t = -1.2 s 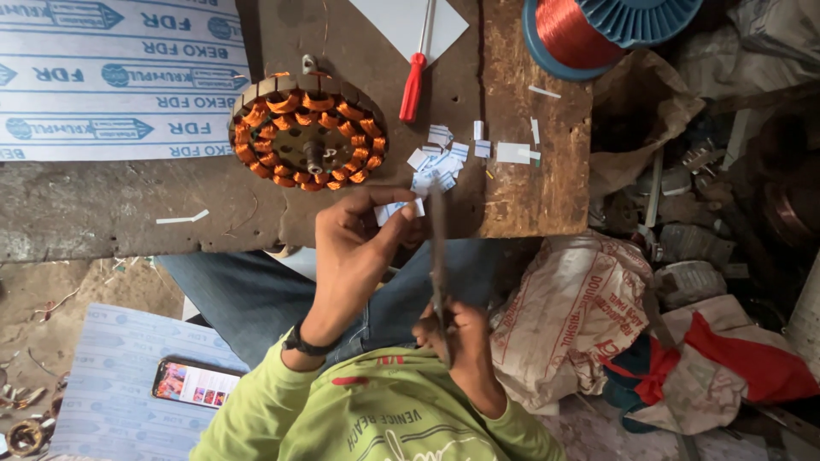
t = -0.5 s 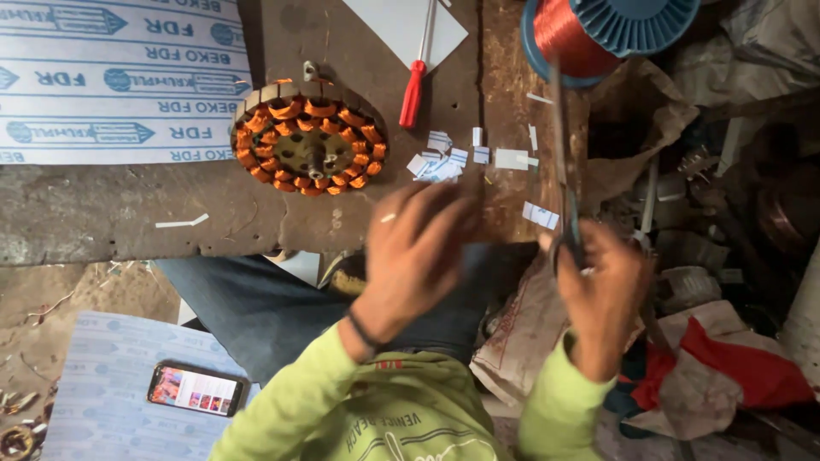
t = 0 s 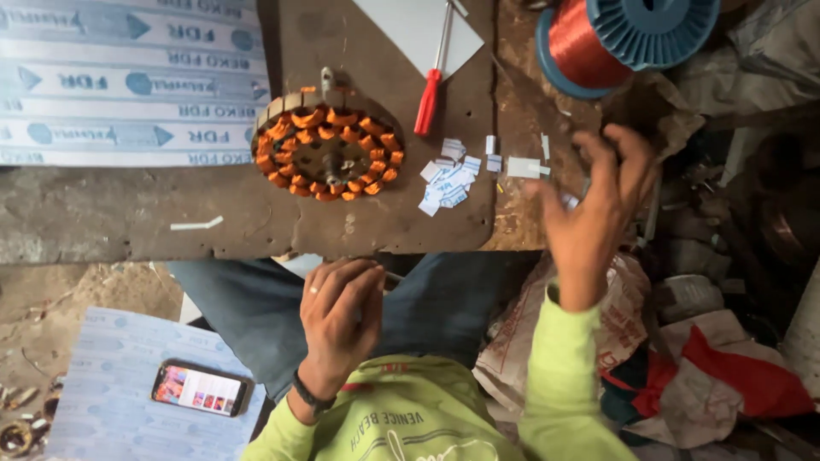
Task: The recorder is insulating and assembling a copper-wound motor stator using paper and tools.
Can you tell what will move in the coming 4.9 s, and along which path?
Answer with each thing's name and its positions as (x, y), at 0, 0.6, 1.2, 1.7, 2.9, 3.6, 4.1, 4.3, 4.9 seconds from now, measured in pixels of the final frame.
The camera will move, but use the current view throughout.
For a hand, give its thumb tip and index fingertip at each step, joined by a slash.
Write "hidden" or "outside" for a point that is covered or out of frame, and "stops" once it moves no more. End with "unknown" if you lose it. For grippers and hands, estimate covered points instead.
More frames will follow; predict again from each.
small folded insulation paper piece: (493, 163) (488, 164) (420, 248) (402, 261) (415, 287) (406, 293) (455, 148) (450, 136) (412, 140)
copper-wound motor stator: (328, 143) (328, 143) (328, 143) (328, 143) (328, 143) (328, 143) (328, 143) (328, 143) (320, 162)
red-handled screwdriver: (434, 73) (434, 73) (434, 73) (434, 73) (434, 73) (434, 73) (434, 73) (434, 73) (459, 53)
left hand: (377, 280)/(378, 270) (383, 280)/(387, 267) (416, 260)/(416, 243) (391, 264)/(397, 263) (406, 285)/(408, 282) (407, 294)/(403, 292) (326, 214)/(315, 212) (280, 143)/(226, 112) (324, 167)/(290, 91)
right hand: (523, 183)/(570, 146) (478, 175)/(498, 165) (441, 241)/(438, 229) (422, 257)/(417, 246) (416, 290)/(428, 284) (400, 303)/(406, 281) (452, 152)/(454, 138) (459, 122)/(454, 108) (452, 68)/(458, 37)

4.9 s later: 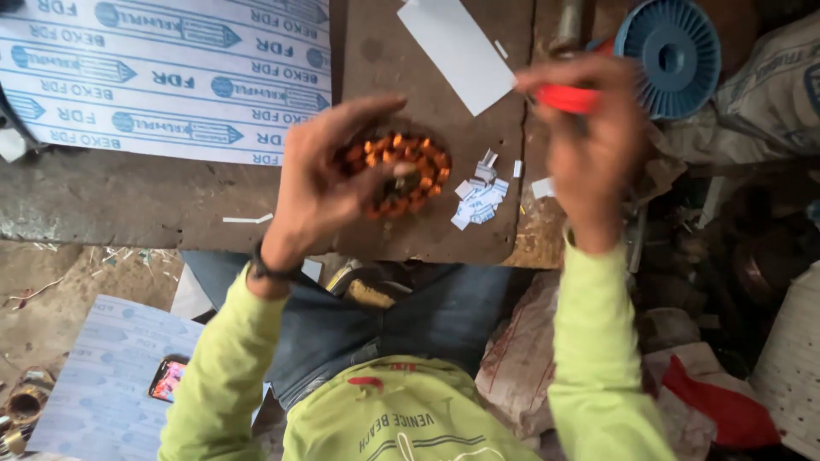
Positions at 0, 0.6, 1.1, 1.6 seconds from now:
copper-wound motor stator: (391, 169) (401, 210) (406, 214) (407, 214)
red-handled screwdriver: (538, 93) (524, 147) (497, 144) (488, 128)
left hand: (411, 172)/(402, 104) (411, 219)/(419, 166) (411, 220)/(418, 172) (417, 223)/(423, 167)
right hand: (534, 104)/(546, 81) (556, 131)/(574, 85) (534, 137)/(532, 81) (534, 118)/(493, 135)

